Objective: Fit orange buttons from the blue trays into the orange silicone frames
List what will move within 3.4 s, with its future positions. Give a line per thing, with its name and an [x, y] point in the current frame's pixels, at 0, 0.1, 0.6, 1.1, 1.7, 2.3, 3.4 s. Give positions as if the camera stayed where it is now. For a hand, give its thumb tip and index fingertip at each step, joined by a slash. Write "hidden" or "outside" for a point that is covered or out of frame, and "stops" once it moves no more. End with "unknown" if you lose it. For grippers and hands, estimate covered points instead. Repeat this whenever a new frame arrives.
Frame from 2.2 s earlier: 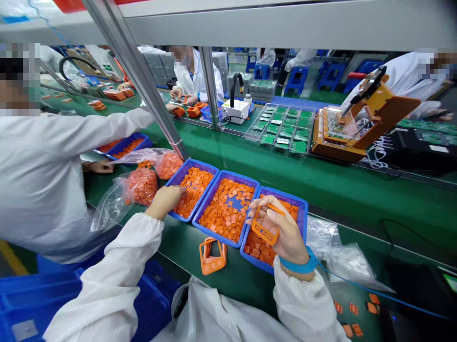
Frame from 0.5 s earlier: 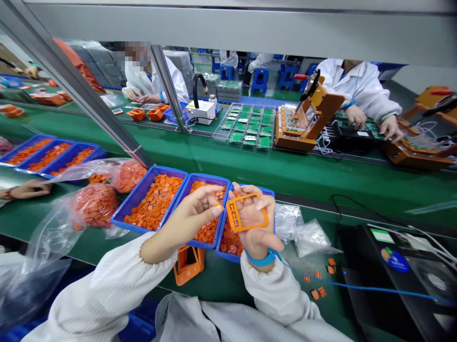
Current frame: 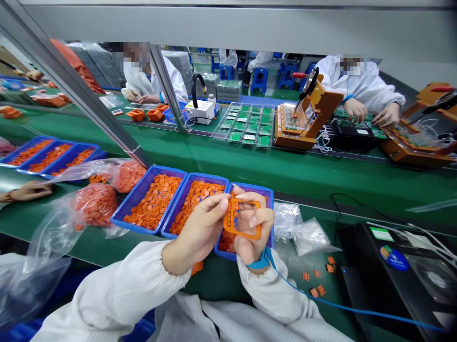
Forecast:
orange silicone frame: [242, 218] [242, 218] [236, 226] [245, 208] [245, 205] [244, 207] [247, 209]
small orange button: hidden hidden hidden hidden [218, 208] [232, 209] [219, 203]
left hand: [231, 201]/[231, 196] [230, 201]/[232, 195] [229, 201]/[228, 218] [203, 224]/[207, 222] [215, 215]/[219, 215] [234, 208]/[234, 212] [226, 205]/[225, 198]
right hand: [242, 261]/[249, 225] [236, 262]/[247, 224] [214, 271]/[237, 235] [268, 231]/[254, 208] [263, 225]/[253, 205] [263, 233]/[253, 206] [272, 239]/[255, 210]

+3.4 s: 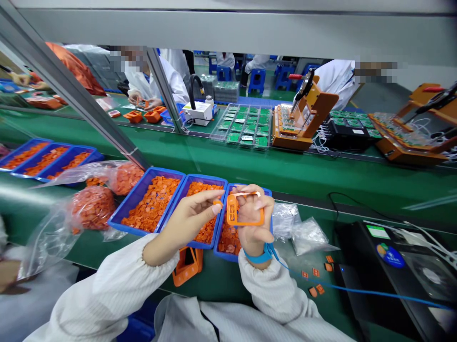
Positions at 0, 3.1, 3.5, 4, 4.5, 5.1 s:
orange silicone frame: [245, 209] [269, 205] [257, 206] [247, 214] [248, 212] [241, 222]
right hand: [269, 239]/[253, 210] [299, 214]/[279, 202] [264, 227]/[269, 211] [236, 236]/[253, 227] [241, 229]/[255, 224] [228, 245]/[246, 237]

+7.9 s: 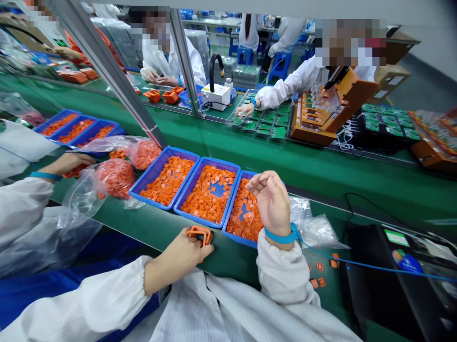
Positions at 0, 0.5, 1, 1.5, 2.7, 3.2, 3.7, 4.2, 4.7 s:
stack of orange silicone frames: [199, 237] [200, 209] [252, 179] [278, 173] [246, 149] [243, 146] [251, 131] stops
orange silicone frame: hidden [202, 243] [202, 243] [202, 243] [202, 243] [202, 243] [202, 242] [201, 247] [210, 151]
left hand: [199, 252]/[205, 253] [202, 223]/[209, 226] [247, 198]/[258, 189] [259, 198]/[272, 197] [242, 162]/[246, 155] [234, 158]/[244, 142] [202, 249]/[204, 242] [202, 257]/[204, 261] [215, 162]/[213, 162]
right hand: [268, 177]/[262, 181] [225, 202]/[217, 183] [257, 178]/[251, 166] [272, 176]/[264, 166] [283, 174]/[270, 189] [285, 174]/[271, 181] [280, 172]/[272, 182] [288, 173]/[281, 181] [290, 171]/[284, 181]

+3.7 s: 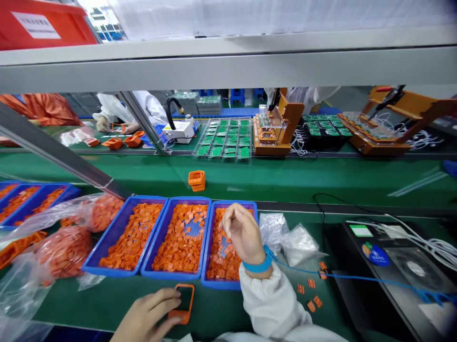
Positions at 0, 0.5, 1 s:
orange silicone frame: [181, 303] [184, 308] [177, 191]
left hand: [177, 318]/[180, 306] [181, 327]/[185, 331] [179, 204]/[179, 203]
right hand: [233, 208]/[229, 219] [240, 207]/[236, 216] [242, 205]/[240, 215]

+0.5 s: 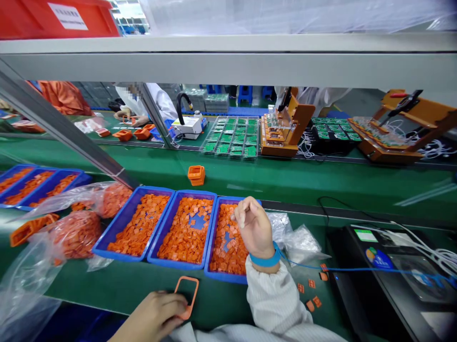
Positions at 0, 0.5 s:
orange silicone frame: [185, 296] [184, 184]
left hand: [183, 313]/[187, 317] [187, 197]/[186, 195]

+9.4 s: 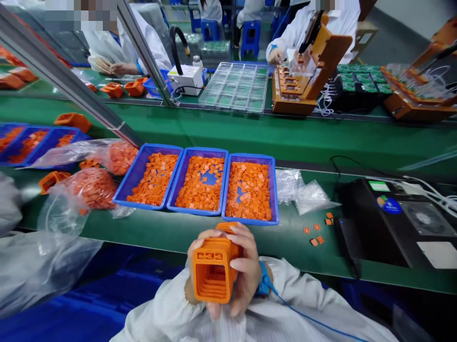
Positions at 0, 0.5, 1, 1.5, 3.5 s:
tall stack of orange silicone frames: [216, 249] [206, 255] [214, 249] [216, 243] hidden

